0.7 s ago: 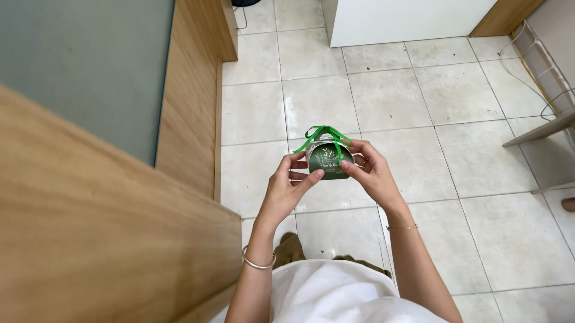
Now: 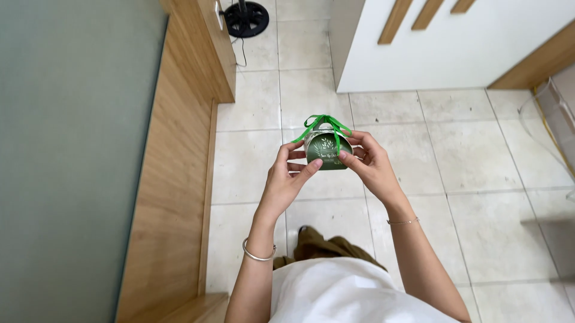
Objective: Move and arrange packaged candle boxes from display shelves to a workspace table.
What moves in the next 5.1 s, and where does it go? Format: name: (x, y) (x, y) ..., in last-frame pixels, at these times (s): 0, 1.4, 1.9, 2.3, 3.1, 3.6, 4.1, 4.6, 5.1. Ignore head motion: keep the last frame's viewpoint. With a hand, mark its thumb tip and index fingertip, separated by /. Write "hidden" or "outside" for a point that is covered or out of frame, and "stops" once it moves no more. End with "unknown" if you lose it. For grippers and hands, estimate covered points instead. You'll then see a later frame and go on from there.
green and white candle box with green ribbon: (327, 146) outside outside outside outside outside outside outside outside
left hand: (320, 162)/(303, 143) outside outside outside outside outside outside outside outside
right hand: (342, 153)/(342, 135) outside outside outside outside outside outside outside outside

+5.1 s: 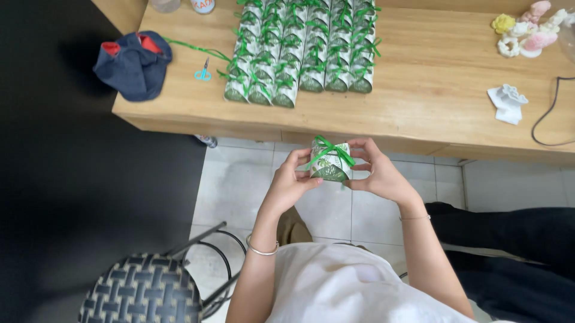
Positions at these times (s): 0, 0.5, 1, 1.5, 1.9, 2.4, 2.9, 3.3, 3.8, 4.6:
green and white candle box with green ribbon: (331, 161) (317, 112) (313, 101) (309, 103) (309, 104) (308, 102) (308, 102) (308, 102) hidden hidden
left hand: (321, 180)/(311, 151) (308, 127)/(302, 108) (314, 131)/(295, 123) (315, 118)/(296, 113) (311, 115)/(293, 112) (260, 101)/(249, 98) (244, 209)/(226, 207) outside outside outside
right hand: (345, 185)/(347, 144) (327, 127)/(332, 98) (322, 114)/(326, 88) (316, 114)/(324, 86) (323, 117)/(326, 88) (290, 72)/(282, 62) (241, 166)/(231, 165) outside outside outside

